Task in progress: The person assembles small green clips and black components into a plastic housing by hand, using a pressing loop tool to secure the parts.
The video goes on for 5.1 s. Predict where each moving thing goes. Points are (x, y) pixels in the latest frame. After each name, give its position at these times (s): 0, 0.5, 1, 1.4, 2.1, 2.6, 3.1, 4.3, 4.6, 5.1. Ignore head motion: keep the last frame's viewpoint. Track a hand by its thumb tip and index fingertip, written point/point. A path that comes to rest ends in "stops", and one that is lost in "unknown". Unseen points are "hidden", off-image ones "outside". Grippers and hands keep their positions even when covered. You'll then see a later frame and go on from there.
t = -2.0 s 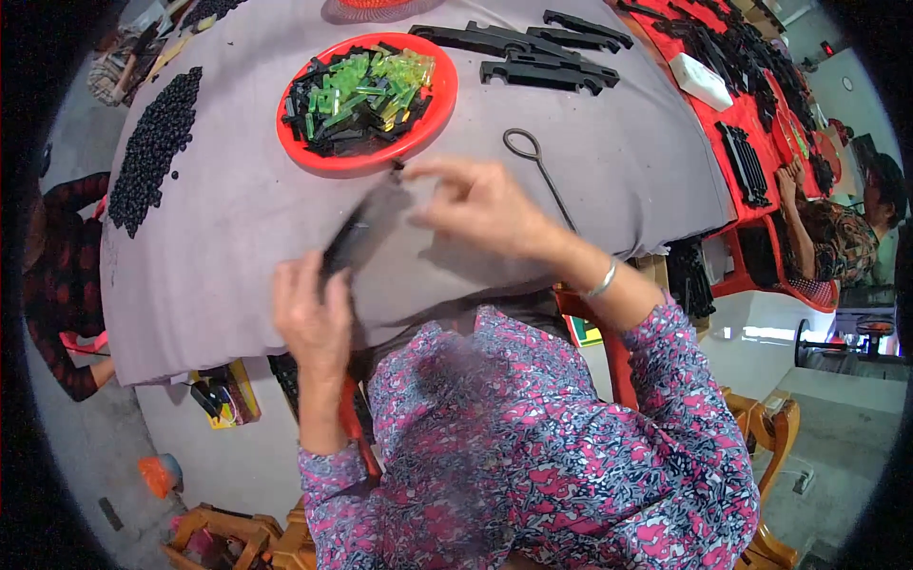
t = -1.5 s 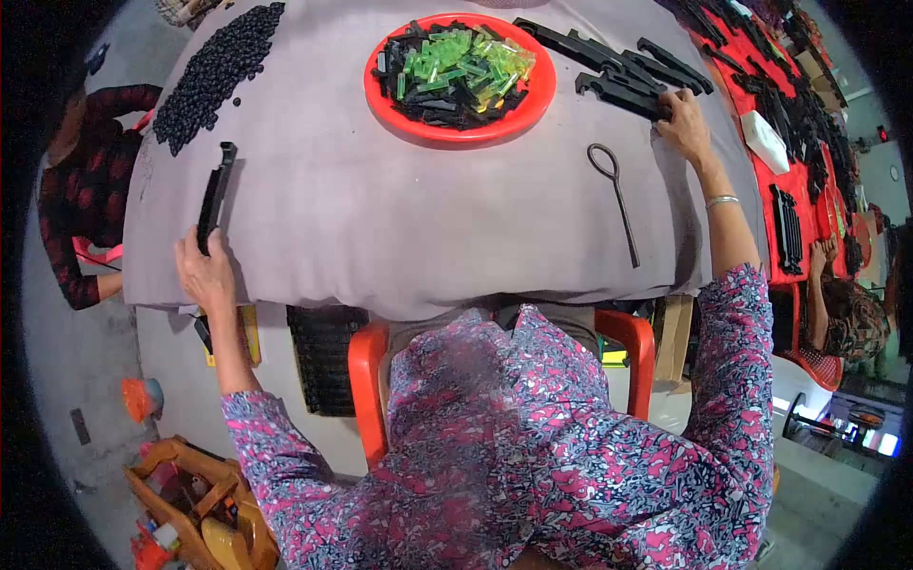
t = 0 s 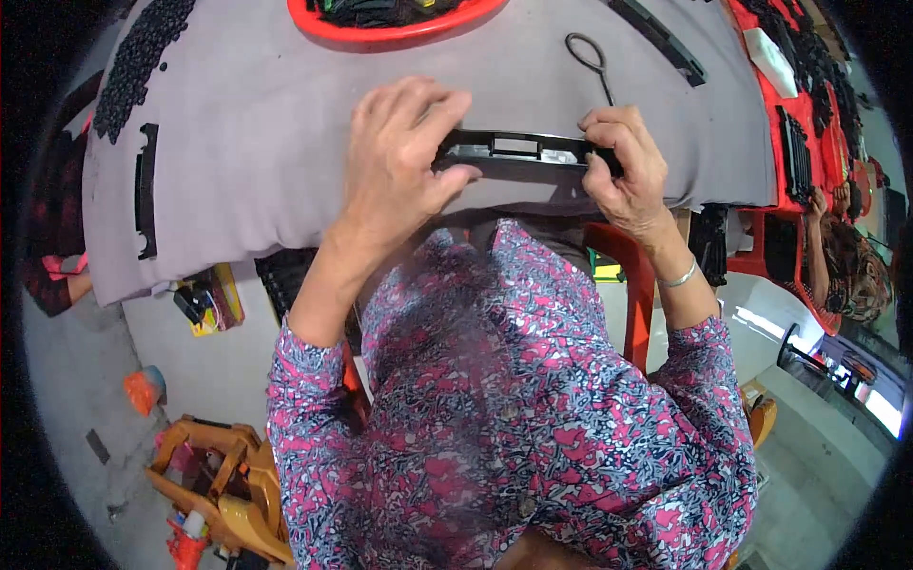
long black plastic housing: (509, 148) (484, 156) (482, 163) (490, 164) (492, 164) (487, 163) (494, 162) (484, 163) stops
small translucent green clip: hidden hidden hidden hidden (505, 164) (497, 159) (502, 155) (485, 157) (472, 163) (472, 164)
left hand: (462, 162)/(462, 93) (449, 175)/(444, 142) (463, 188)/(451, 151) (477, 184)/(463, 144) (479, 185)/(470, 159) (485, 182)/(476, 157) (490, 157)/(488, 149) (474, 176)/(478, 142) (460, 184)/(475, 148) (458, 186)/(469, 146)
right hand: (595, 154)/(593, 135) (574, 88)/(565, 72) outside outside (538, 169)/(524, 152) (529, 157)/(524, 148) (520, 151)/(520, 145) (519, 183)/(504, 159) (496, 186)/(486, 170) (500, 185)/(494, 172)

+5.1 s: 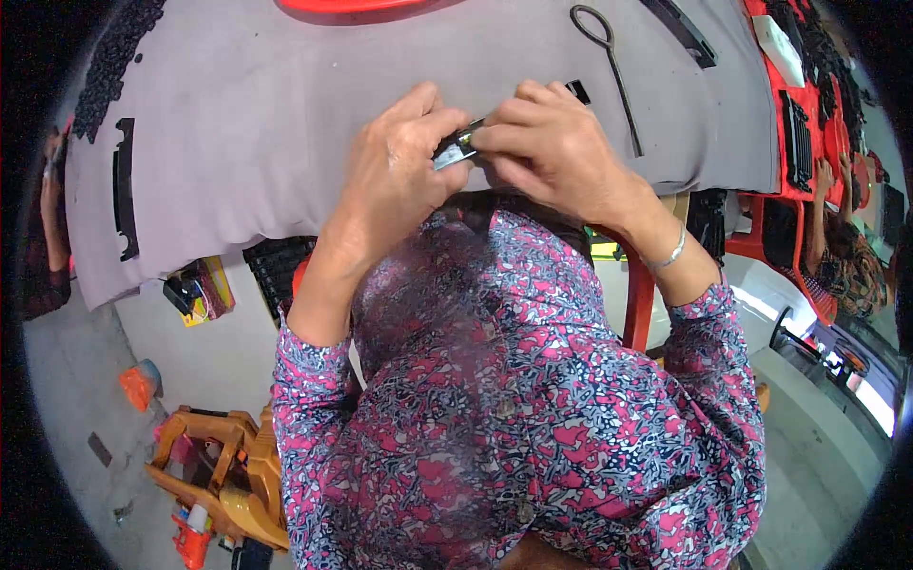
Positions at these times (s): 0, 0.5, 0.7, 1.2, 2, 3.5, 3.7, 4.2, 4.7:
small black plastic insert: hidden hidden hidden hidden hidden (473, 128) (483, 125) (501, 131) (481, 137)
left hand: (452, 163)/(464, 120) (452, 173)/(457, 122) (454, 175)/(461, 124) (458, 174)/(464, 138) (449, 185)/(452, 149) (454, 139)/(453, 117) (467, 138)/(468, 118) (458, 165)/(452, 112) (452, 162)/(452, 138)
right hand: (497, 162)/(491, 148) (527, 147)/(518, 124) (504, 161)/(491, 140) (507, 167)/(494, 141) outside (486, 127)/(485, 106) (498, 120)/(498, 106) (524, 120)/(528, 119) (507, 124)/(511, 120)

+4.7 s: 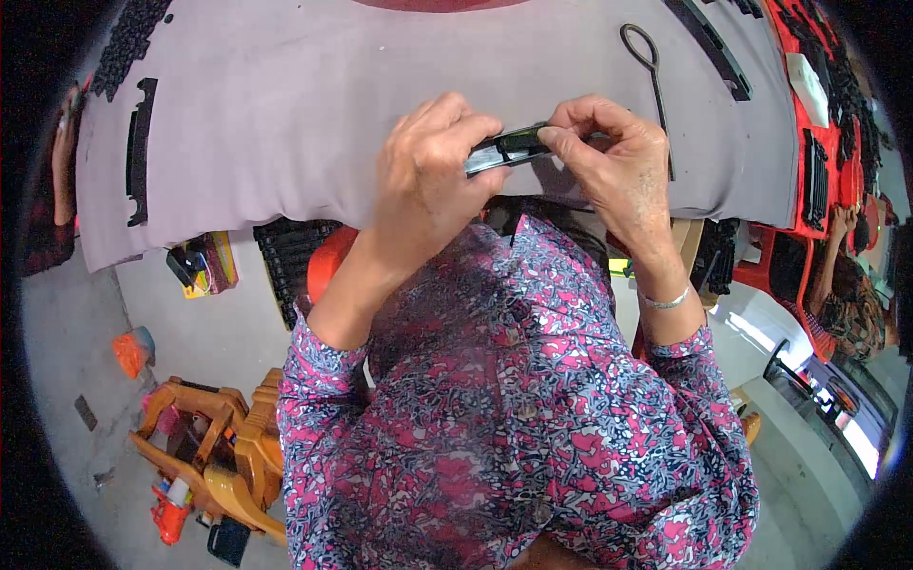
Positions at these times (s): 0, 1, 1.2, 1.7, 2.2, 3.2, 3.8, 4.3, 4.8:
long black plastic housing: (514, 147) (495, 154) (506, 148) (507, 148) (518, 144) (514, 143) (514, 143) (523, 134) (531, 133)
left hand: (491, 162)/(495, 138) (505, 177)/(493, 129) (483, 179)/(500, 145) (468, 184)/(502, 149) (470, 183)/(503, 154) (471, 185)/(494, 160) (472, 182)/(496, 160) (500, 171)/(516, 148) (515, 166)/(532, 141)
right hand: (550, 132)/(555, 128) (554, 125)/(556, 91) (553, 120)/(560, 86) (552, 121)/(564, 99) (565, 114)/(564, 98) (525, 166)/(517, 148) (527, 166)/(518, 150) (546, 170)/(532, 143) (653, 73)/(666, 62)

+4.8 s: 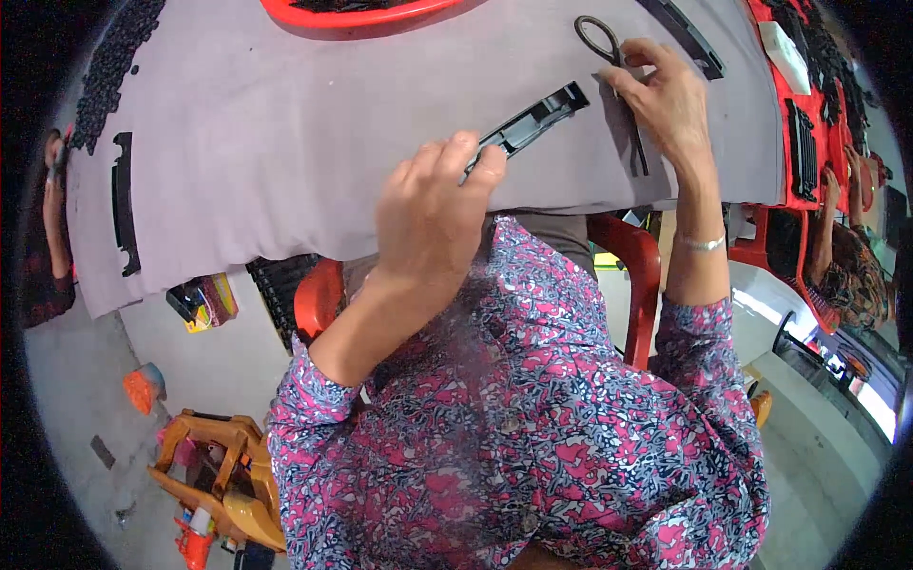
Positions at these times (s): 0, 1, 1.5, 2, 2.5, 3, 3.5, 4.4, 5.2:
metal rod tool with loop handle: (626, 91) (658, 63) (592, 91) (544, 136) (599, 89) (603, 91) (604, 94) (612, 102) (602, 100)
left hand: (478, 180)/(492, 153) (479, 183)/(491, 150) (480, 183)/(506, 144) (487, 197)/(500, 162) (483, 188)/(502, 149) (482, 186)/(505, 149) (486, 192)/(503, 152) (490, 198)/(506, 156) (482, 193)/(501, 159)
right hand: (615, 63)/(627, 49) (725, 12)/(686, 55) (636, 21)/(620, 89) (515, 122)/(535, 138) (644, 39)/(627, 93) (652, 41)/(633, 94) (656, 43)/(636, 100) (675, 61)/(649, 110) (672, 76)/(631, 111)

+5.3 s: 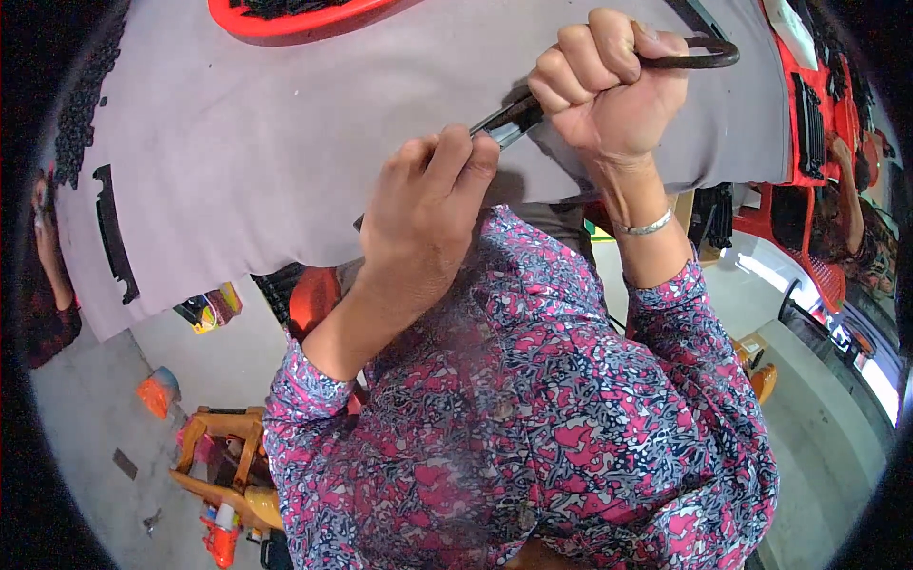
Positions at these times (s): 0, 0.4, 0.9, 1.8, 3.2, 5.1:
metal rod tool with loop handle: (591, 74) (583, 74) (637, 50) (553, 186) (635, 54) (592, 55)
left hand: (468, 178)/(484, 144) (470, 178)/(483, 144) (453, 166)/(474, 136) (429, 93)/(460, 63) (489, 173)/(472, 83) (490, 192)/(510, 135)
right hand: (668, 43)/(626, 85) (660, 32)/(624, 83) outside/(656, 37) (527, 171)/(547, 208) outside/(664, 45) outside/(631, 63)

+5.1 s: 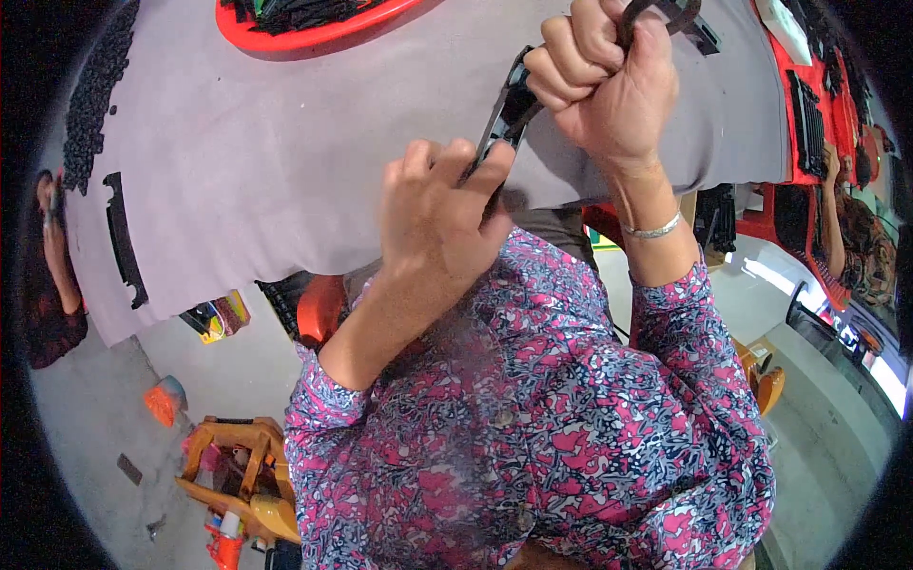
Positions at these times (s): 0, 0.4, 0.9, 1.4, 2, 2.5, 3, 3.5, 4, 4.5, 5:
long black plastic housing: (492, 147) (498, 150) (499, 149) (498, 153) (499, 153) (500, 153) (502, 153) (500, 157) (501, 155) (487, 168) (479, 159)
metal rod tool with loop handle: (585, 67) (582, 60) (582, 66) (598, 62) (591, 62) (588, 61) (619, 53) (644, 48) (619, 52) (607, 59) (607, 59)
left hand: (491, 204)/(509, 147) (491, 207)/(508, 150) (488, 200)/(494, 160) (489, 158)/(488, 112) (496, 156)/(488, 125) (507, 151)/(497, 123) (507, 146)/(500, 119) (497, 159)/(483, 118) (477, 205)/(478, 156) (462, 194)/(466, 156) (458, 183)/(460, 147)
right hand: outside/(624, 73) outside/(607, 54) outside/(609, 63) outside/(629, 62) stops

